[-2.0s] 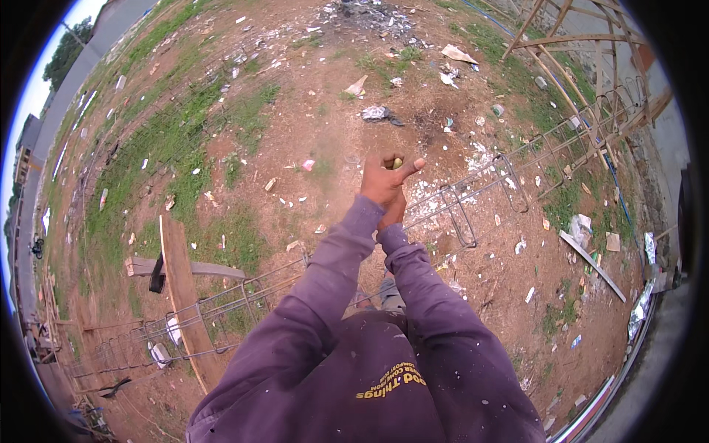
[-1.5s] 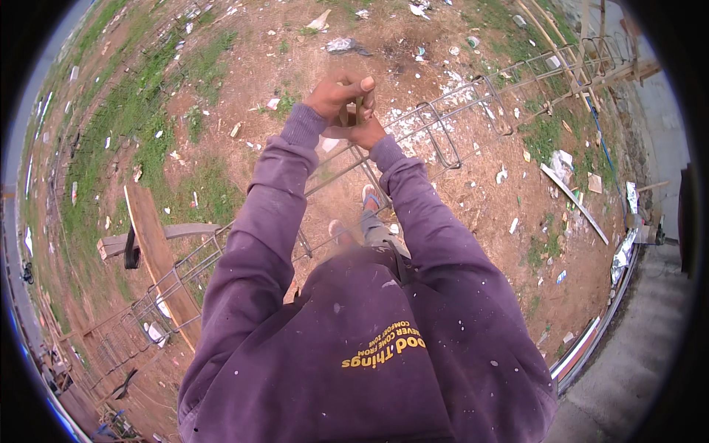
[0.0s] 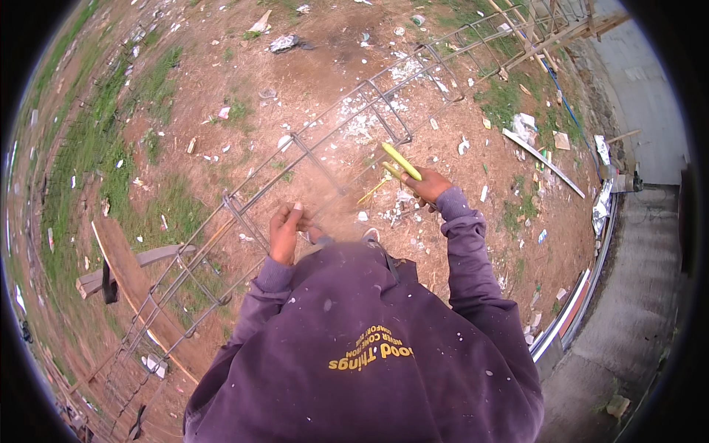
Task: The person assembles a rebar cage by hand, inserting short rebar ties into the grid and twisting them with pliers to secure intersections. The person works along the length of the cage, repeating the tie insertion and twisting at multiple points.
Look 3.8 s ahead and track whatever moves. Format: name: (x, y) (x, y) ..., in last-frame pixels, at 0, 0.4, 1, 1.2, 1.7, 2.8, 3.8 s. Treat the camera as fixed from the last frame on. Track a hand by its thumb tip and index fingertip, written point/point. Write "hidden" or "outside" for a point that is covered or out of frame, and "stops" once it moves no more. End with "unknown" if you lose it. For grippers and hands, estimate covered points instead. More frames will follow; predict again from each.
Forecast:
pliers with yellow-green handles: (408, 175) (378, 155) (375, 164) stops
left hand: (297, 203)/(304, 212) (294, 204)/(300, 211) (330, 245)/(327, 250) (296, 301)/(297, 301) (260, 422)/(258, 411) outside (266, 312)/(265, 284)
right hand: (404, 181)/(408, 175) (384, 153)/(390, 141) (425, 231)/(426, 229) (419, 240)/(418, 238) (404, 208)/(404, 206) (356, 246)/(358, 249) (329, 311)/(329, 311)

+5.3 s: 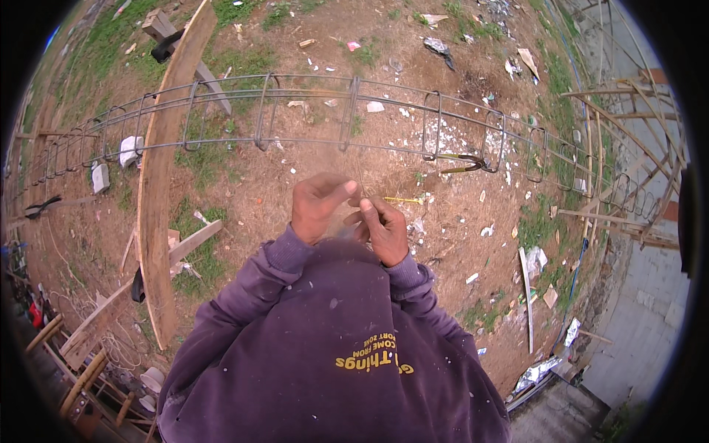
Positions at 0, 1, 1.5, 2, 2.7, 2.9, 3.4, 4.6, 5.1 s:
thin tie wire: (360, 199) (273, 195) (230, 191) (223, 158) (358, 121) (347, 101) (351, 104) (366, 87) (353, 96)
left hand: (348, 185)/(348, 182) (171, 136)/(178, 128) (124, 127)/(128, 120) (107, 108)/(113, 97) (351, 106)/(349, 113) (336, 94)/(330, 98) (342, 97)/(337, 92) (359, 85)/(358, 84) (357, 89)/(347, 89)
right hand: (364, 202)/(352, 202) (371, 242)/(364, 244) (343, 241)/(338, 260) (342, 220)/(322, 215) (371, 132)/(372, 133) (360, 96)/(364, 96) (365, 99)/(369, 108) (372, 88)/(377, 87) (353, 103)/(357, 102)

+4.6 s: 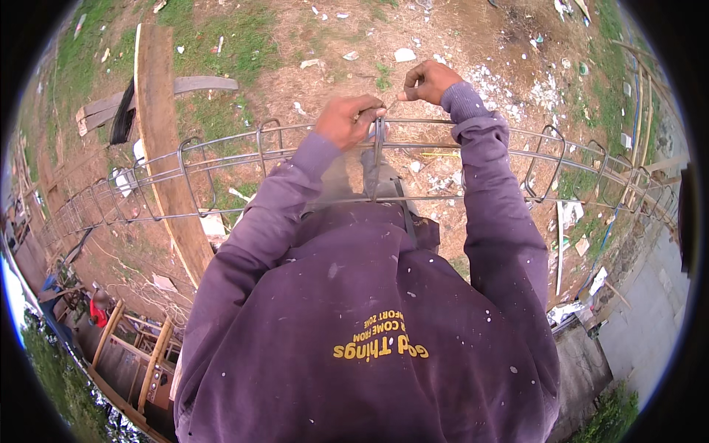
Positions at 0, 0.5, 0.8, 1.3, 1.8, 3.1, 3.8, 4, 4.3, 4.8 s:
thin tie wire: (392, 103) (376, 110) (383, 130) (376, 119) (380, 118) (371, 86) (378, 89) (389, 95) (374, 108) (350, 56)
left hand: (382, 113)/(381, 107) (379, 115)/(367, 110) (380, 114)/(368, 113) (377, 115)/(364, 115) (376, 111)/(365, 110) (387, 117)/(373, 101) (391, 112)/(384, 100) (376, 102)/(368, 100) (377, 108)/(374, 99) (373, 95)/(369, 97)
right hand: (400, 98)/(407, 91) (377, 112)/(382, 104) (389, 150)/(397, 133) (381, 138)/(381, 130) (390, 138)/(393, 132) (364, 64)/(371, 59) (376, 67)/(378, 62) (419, 84)/(418, 78) (394, 161)/(390, 149) (510, 196)/(517, 190)

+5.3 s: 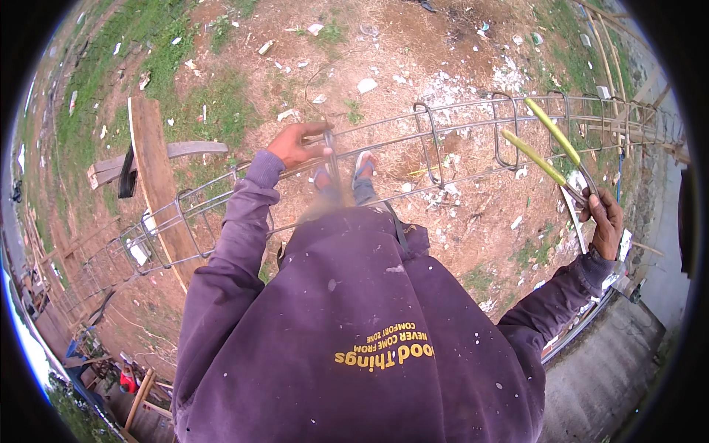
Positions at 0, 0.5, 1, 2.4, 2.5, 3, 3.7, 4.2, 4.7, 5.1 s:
pliers with yellow-green handles: (559, 164) (419, 104) (338, 89) (320, 94) (326, 86) (383, 172) (338, 101) (326, 64) (310, 48) (312, 44)
left hand: (331, 147)/(332, 129) (333, 149)/(324, 125) (339, 149)/(321, 109) (362, 51)/(361, 60) (376, 55)/(362, 47) (394, 166)/(387, 150) (379, 124)/(366, 124) (377, 56)/(341, 48) (348, 29)/(318, 28) (346, 27)/(325, 27)
right hand: (590, 194)/(585, 190) (409, 100)/(425, 76) (333, 82)/(335, 73) (301, 110)/(307, 103) (300, 97)/(307, 83) (323, 154)/(332, 119) (308, 139)/(315, 109) (297, 115)/(321, 95) (297, 91)/(311, 83) (298, 84)/(313, 85)

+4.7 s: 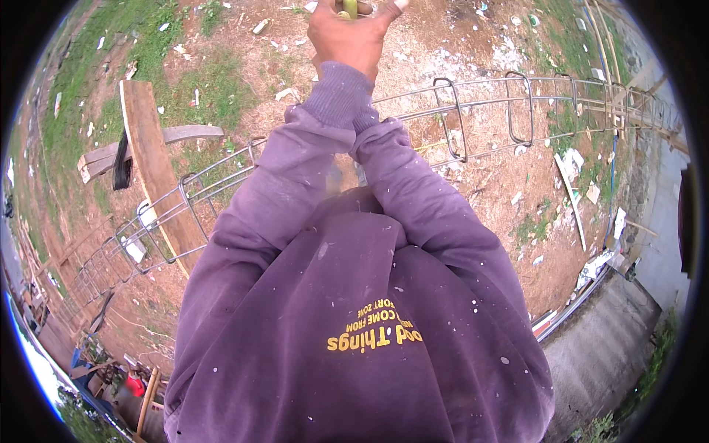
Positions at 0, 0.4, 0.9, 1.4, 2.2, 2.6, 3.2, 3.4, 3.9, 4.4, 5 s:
pliers with yellow-green handles: (350, 11) (347, 8) (348, 37) (288, 74) (513, 227) (516, 219) (600, 134) (593, 122) stops
thin tie wire: hidden hidden hidden hidden hidden hidden hidden hidden hidden (566, 121) (535, 115)
left hand: outside outside (389, 9)/(370, 13) (262, 20)/(278, 14) (533, 270)/(522, 262) (559, 188)/(546, 196) (596, 118)/(584, 128) (604, 112)/(596, 108) (600, 155)/(609, 141) (562, 112)/(547, 100) (511, 84)/(519, 89)
right hand: (319, 60)/(333, 53) (319, 54)/(333, 56) (315, 67)/(340, 59) (288, 102)/(311, 85) (527, 230)/(520, 222) (519, 221)/(524, 214) (603, 150)/(603, 146) (606, 126)/(607, 129) (594, 114)/(585, 113) (574, 125)/(564, 122) (546, 121)/(535, 124)

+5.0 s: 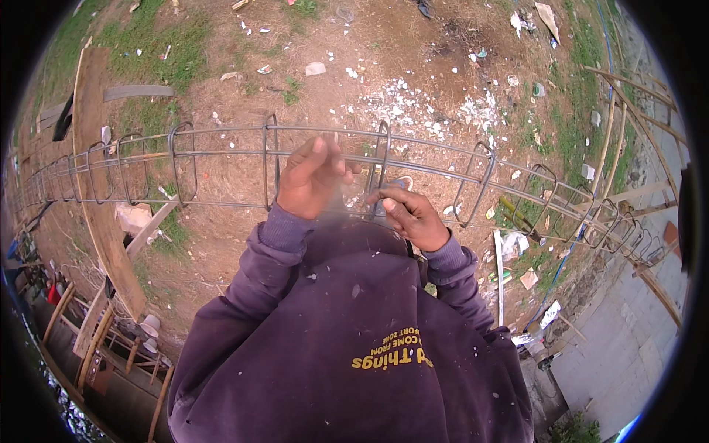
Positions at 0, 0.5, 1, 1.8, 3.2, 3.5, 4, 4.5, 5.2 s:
thin tie wire: (360, 190) (374, 178) (388, 151) (411, 122) (387, 145) (393, 139) (387, 121) (392, 140) hidden
left hand: (321, 143)/(338, 151) (352, 161)/(344, 152) (374, 142)/(375, 127) (392, 132)/(386, 129) (388, 138)/(383, 135) (391, 138)/(388, 128) (394, 146)/(386, 127) (388, 129)/(387, 123) (366, 111)/(366, 111)
right hand: (386, 201)/(373, 200) (391, 188)/(388, 200) (402, 161)/(395, 173) (430, 121)/(433, 123) (383, 155)/(388, 144) (398, 160)/(401, 154) (391, 112)/(397, 103) (404, 161)/(409, 161) (527, 234)/(531, 225)

